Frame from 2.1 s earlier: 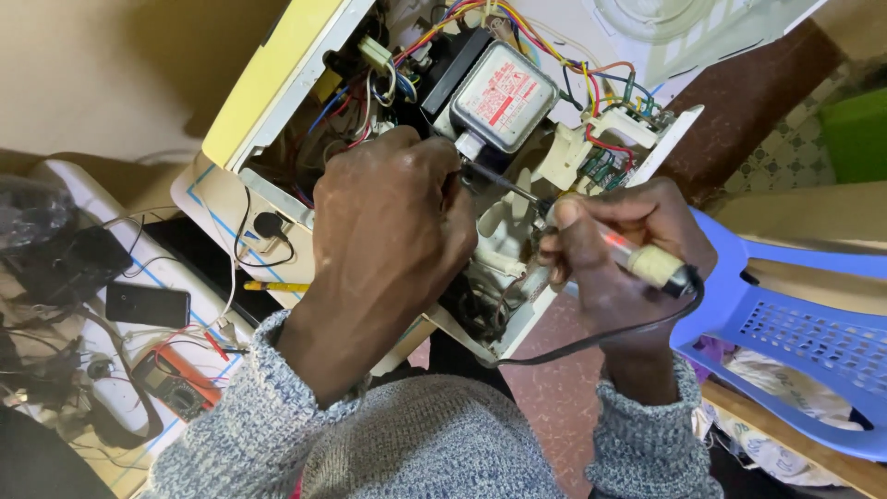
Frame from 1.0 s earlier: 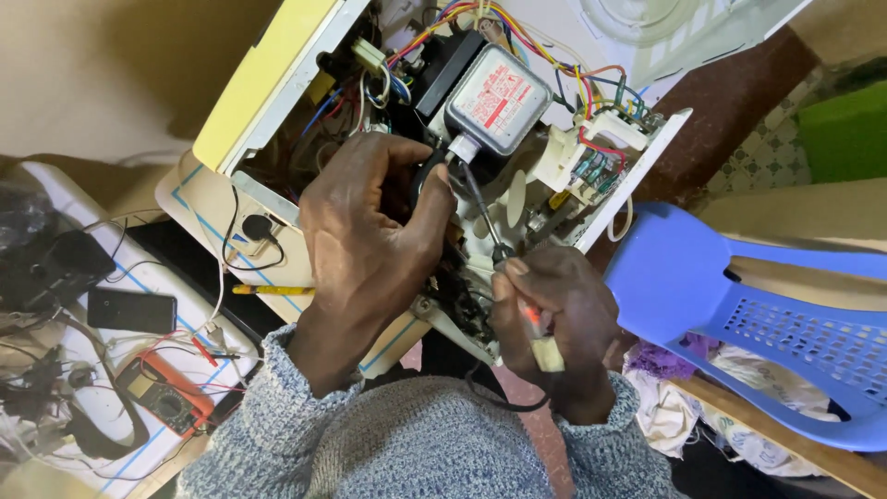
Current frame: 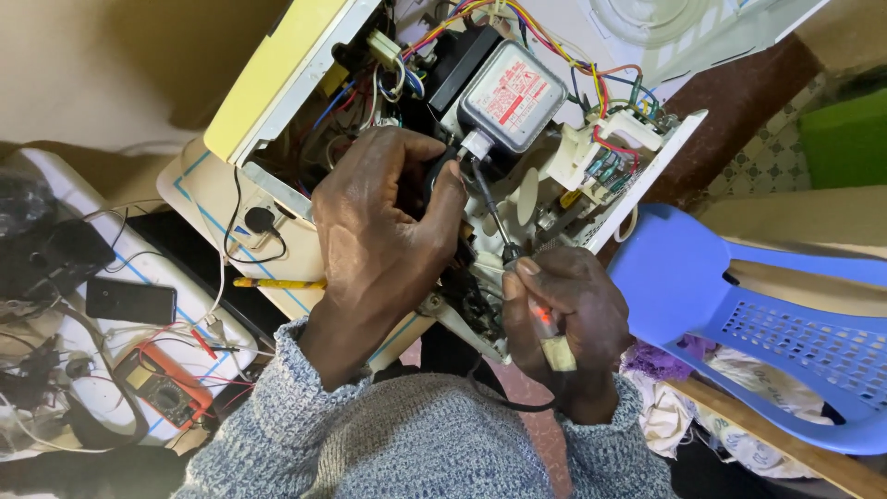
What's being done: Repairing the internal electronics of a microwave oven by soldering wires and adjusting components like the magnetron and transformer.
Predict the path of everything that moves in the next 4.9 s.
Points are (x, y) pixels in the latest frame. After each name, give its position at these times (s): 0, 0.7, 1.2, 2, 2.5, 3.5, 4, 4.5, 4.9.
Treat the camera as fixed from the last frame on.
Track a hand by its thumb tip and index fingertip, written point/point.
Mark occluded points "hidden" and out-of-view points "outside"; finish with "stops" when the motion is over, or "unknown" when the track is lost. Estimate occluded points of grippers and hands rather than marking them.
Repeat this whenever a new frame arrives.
soldering iron: (528, 291) (527, 290) (594, 297) (610, 290) (514, 359) (721, 323) (629, 282) (463, 278) (634, 306)
spool of solder wire: hidden hidden (320, 267) (342, 297) (383, 356) (356, 271) (384, 212) (407, 165) (422, 134)
black sleeved wire: (437, 172) (437, 176) (456, 206) (456, 206) (456, 206) (456, 206) (456, 206) (379, 226) (433, 236)
left hand: (447, 161)/(439, 159) (455, 158)/(437, 162) (215, 234)/(208, 224) (296, 266)/(302, 259) (433, 342)/(427, 327) (426, 312)/(420, 313) unknown
right hand: (513, 275)/(527, 283) (510, 275)/(525, 278) (586, 298)/(605, 291) (594, 313)/(621, 274) (458, 433)/(460, 388) (655, 301)/(666, 302) (569, 283)/(585, 269) (418, 306)/(420, 279) (617, 327)/(656, 253)

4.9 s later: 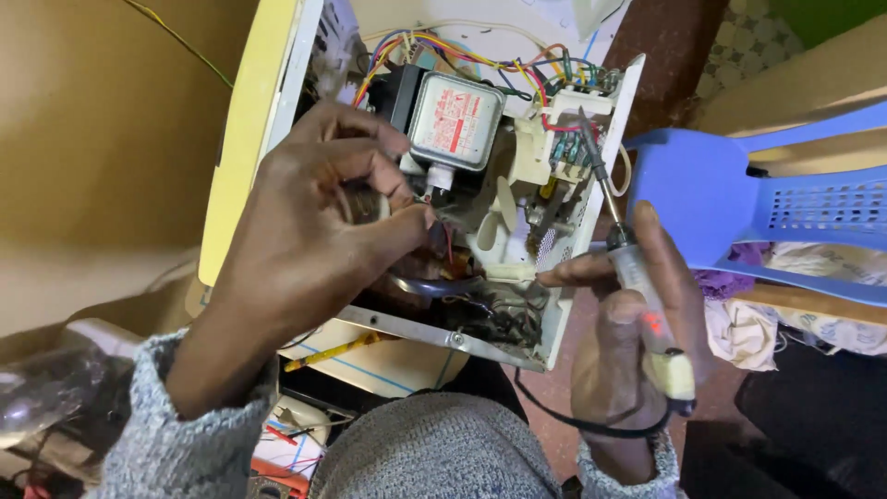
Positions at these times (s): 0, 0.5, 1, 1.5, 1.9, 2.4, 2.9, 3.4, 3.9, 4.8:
soldering iron: (633, 274) (540, 302) (535, 292) stops
spool of solder wire: (363, 205) (369, 185) (371, 183) (376, 182) (382, 182) (387, 185) (394, 186) (395, 187) (346, 205) (396, 205)
left hand: (423, 216)/(403, 223) (418, 205)/(409, 218) (418, 198)/(414, 210) (428, 201)/(416, 212) (427, 201)/(415, 211) (433, 201)/(418, 210) (438, 200)/(417, 201) (437, 200)/(412, 157) (389, 197)/(371, 195) (410, 206)/(418, 209)
right hand: (621, 305)/(637, 211) (538, 294)/(543, 281) (522, 276)/(531, 266) stops

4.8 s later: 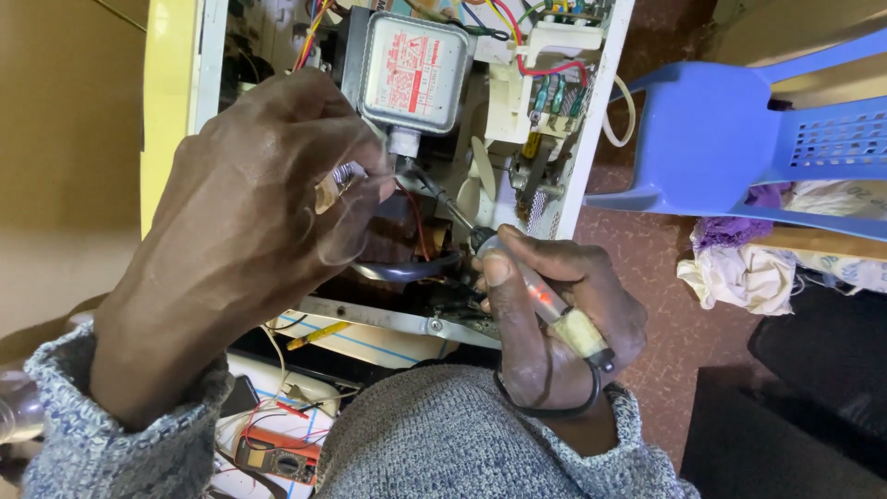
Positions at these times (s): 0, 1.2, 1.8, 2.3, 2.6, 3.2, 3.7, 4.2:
soldering iron: (514, 270) (515, 270) (529, 283) (547, 279) (564, 282) (580, 268) (591, 195) (493, 140)
spool of solder wire: (340, 184) (122, 332) hidden hidden hidden hidden hidden hidden
black sleeved wire: (391, 272) (391, 272) (391, 272) (396, 279) (428, 297) (467, 279) (463, 257) (445, 209)
left hand: (368, 181)/(378, 183) (167, 293)/(120, 314) (366, 316)/(346, 290) (358, 234)/(313, 209) (396, 249)/(369, 228) (427, 274)/(456, 229) (425, 191)/(423, 201) (416, 266)/(444, 226)
right hand: (498, 255)/(511, 239) (499, 258)/(514, 236) (517, 270)/(528, 247) (544, 276)/(550, 242) (555, 279)/(559, 240) (573, 271)/(595, 232) (570, 196)/(581, 148) (443, 185)/(448, 129)

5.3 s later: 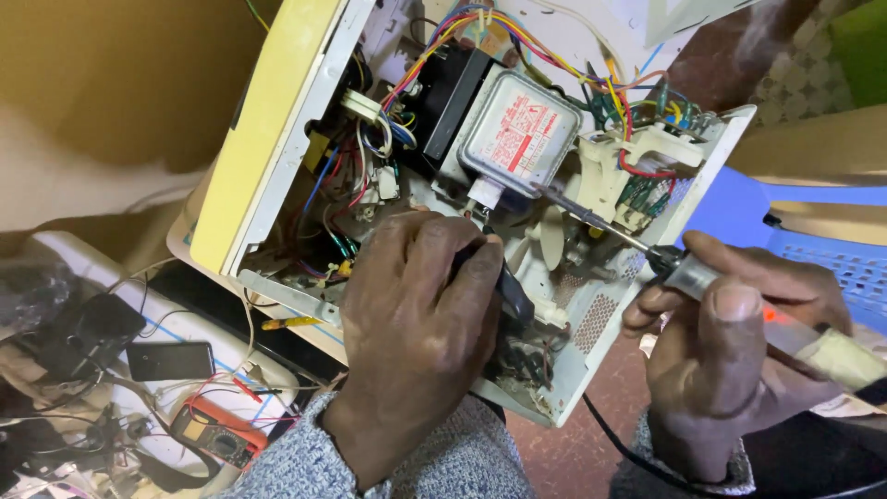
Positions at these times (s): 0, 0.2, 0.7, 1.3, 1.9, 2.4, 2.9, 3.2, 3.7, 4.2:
soldering iron: (707, 284) (694, 280) (667, 284) (661, 291) (646, 303) (641, 301) (651, 306) (643, 305) (629, 309) (627, 312)
black sleeved wire: (510, 291) (517, 286) (515, 281) (510, 274) stops
left hand: (488, 251)/(487, 239) (484, 246)/(488, 236) (476, 248)/(481, 248) (477, 256)/(472, 245) (479, 234)/(473, 248) (481, 236)/(473, 245) (483, 239)/(472, 242) (483, 238)/(474, 242) (480, 235)/(473, 243) (474, 259)/(473, 243)
right hand: (731, 283)/(707, 242) (695, 261)/(682, 253) (662, 262)/(661, 255) (653, 265)/(646, 257) (629, 274)/(603, 256) (631, 276)/(612, 263) (644, 265)/(605, 269) (637, 273)/(610, 266) (616, 285)/(624, 279) (620, 291)/(629, 283)

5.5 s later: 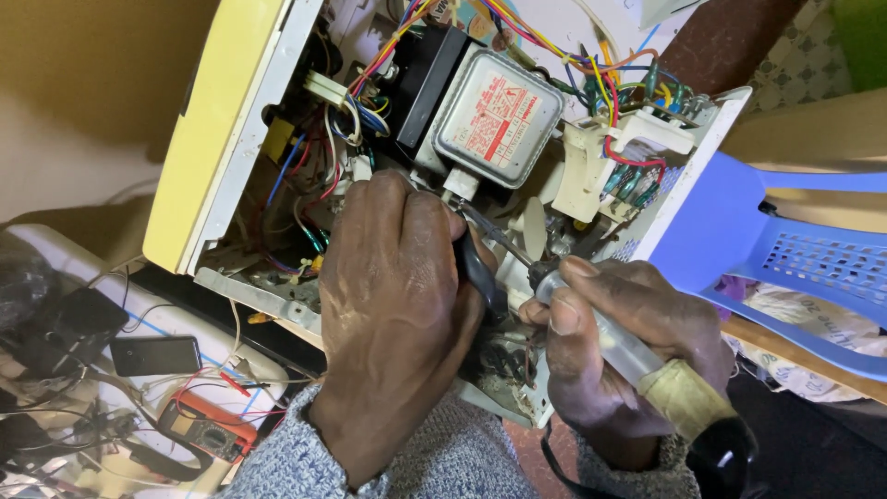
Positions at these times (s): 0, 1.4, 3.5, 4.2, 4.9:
soldering iron: (589, 319) hidden (693, 289) (631, 403) (176, 367)
black sleeved wire: (478, 273) (480, 277) (474, 278) (492, 298) (492, 298)
left hand: (441, 271)/(440, 245) (460, 211)/(440, 239) (465, 201)/(449, 225) (349, 408)/(350, 412) (192, 385)/(220, 360)

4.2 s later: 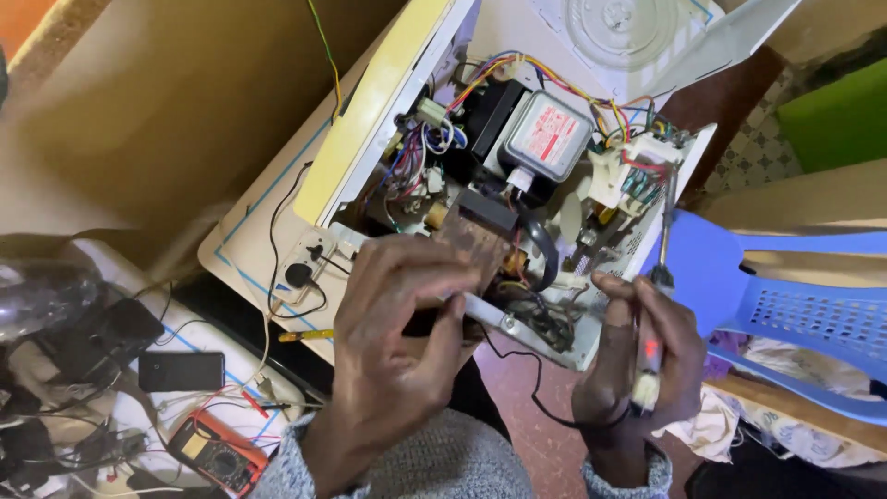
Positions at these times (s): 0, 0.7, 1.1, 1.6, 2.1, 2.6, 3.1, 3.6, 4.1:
soldering iron: (654, 312) (257, 331) (243, 260) (254, 233) stops
black sleeved wire: (542, 243) (542, 243) (542, 243) (542, 243) (542, 243) (546, 236) (545, 236) (522, 213) (520, 203)
left hand: (455, 297)/(468, 280) (261, 352)/(281, 339) (242, 267)/(250, 261) (251, 245)/(256, 244) (265, 304)/(264, 294) (557, 215)/(521, 246) (530, 216)/(525, 252) (529, 214)/(521, 243) (543, 233)/(533, 239)
right hand: (625, 302)/(644, 280) (379, 432)/(376, 386) (373, 452)/(348, 411) (391, 453)/(371, 409) (580, 299)/(589, 278) (551, 248)/(559, 257) (554, 259)/(551, 236) (559, 272)/(547, 248) (535, 168)/(532, 181)

